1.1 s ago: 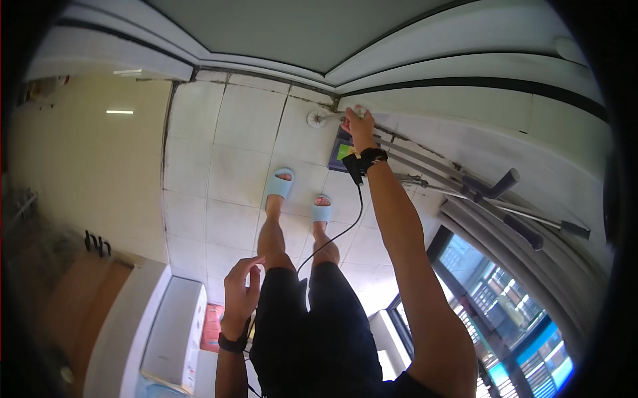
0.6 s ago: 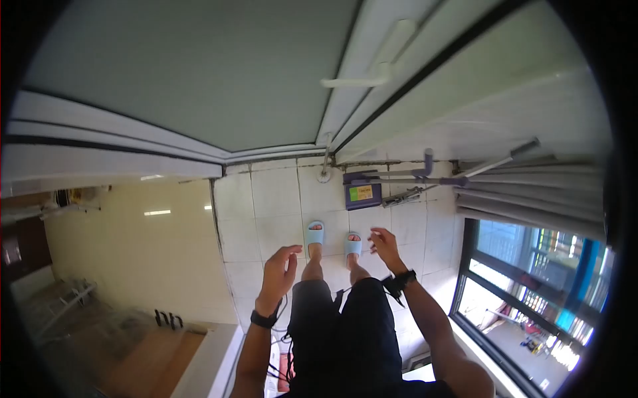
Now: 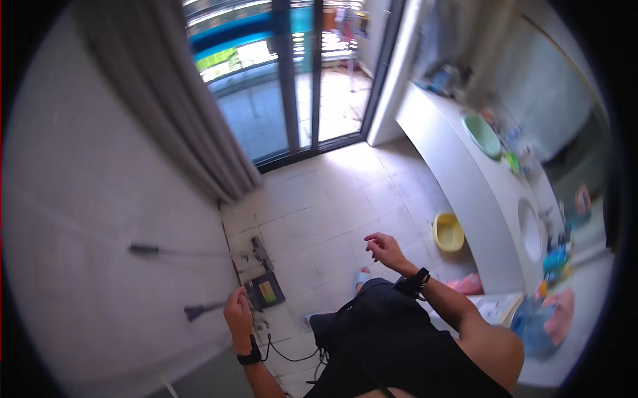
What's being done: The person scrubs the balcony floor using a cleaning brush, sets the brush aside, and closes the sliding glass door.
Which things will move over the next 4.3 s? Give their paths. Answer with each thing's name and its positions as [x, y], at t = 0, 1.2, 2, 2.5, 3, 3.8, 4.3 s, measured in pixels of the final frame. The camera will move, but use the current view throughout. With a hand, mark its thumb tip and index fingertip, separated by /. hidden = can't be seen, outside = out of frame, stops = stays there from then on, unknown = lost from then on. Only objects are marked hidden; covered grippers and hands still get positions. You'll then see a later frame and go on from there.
black-framed sliding glass door: [261, 85] [261, 85] [261, 85] [225, 60] [210, 57] [233, 47] [252, 47]
metal faucet handle: hidden [502, 94] [499, 119] [504, 124] hidden hidden hidden
left hand: [241, 296]/[243, 288] [503, 116]/[502, 118] [422, 68]/[421, 72] [329, 32]/[319, 34] [310, 26]/[303, 29] [326, 25]/[316, 26] [342, 26]/[333, 24]
right hand: [369, 243]/[365, 240] [483, 139]/[481, 140] [494, 122]/[496, 121] [509, 127]/[510, 132] [474, 111]/[472, 114] [466, 103]/[466, 105] [462, 100]/[462, 102]

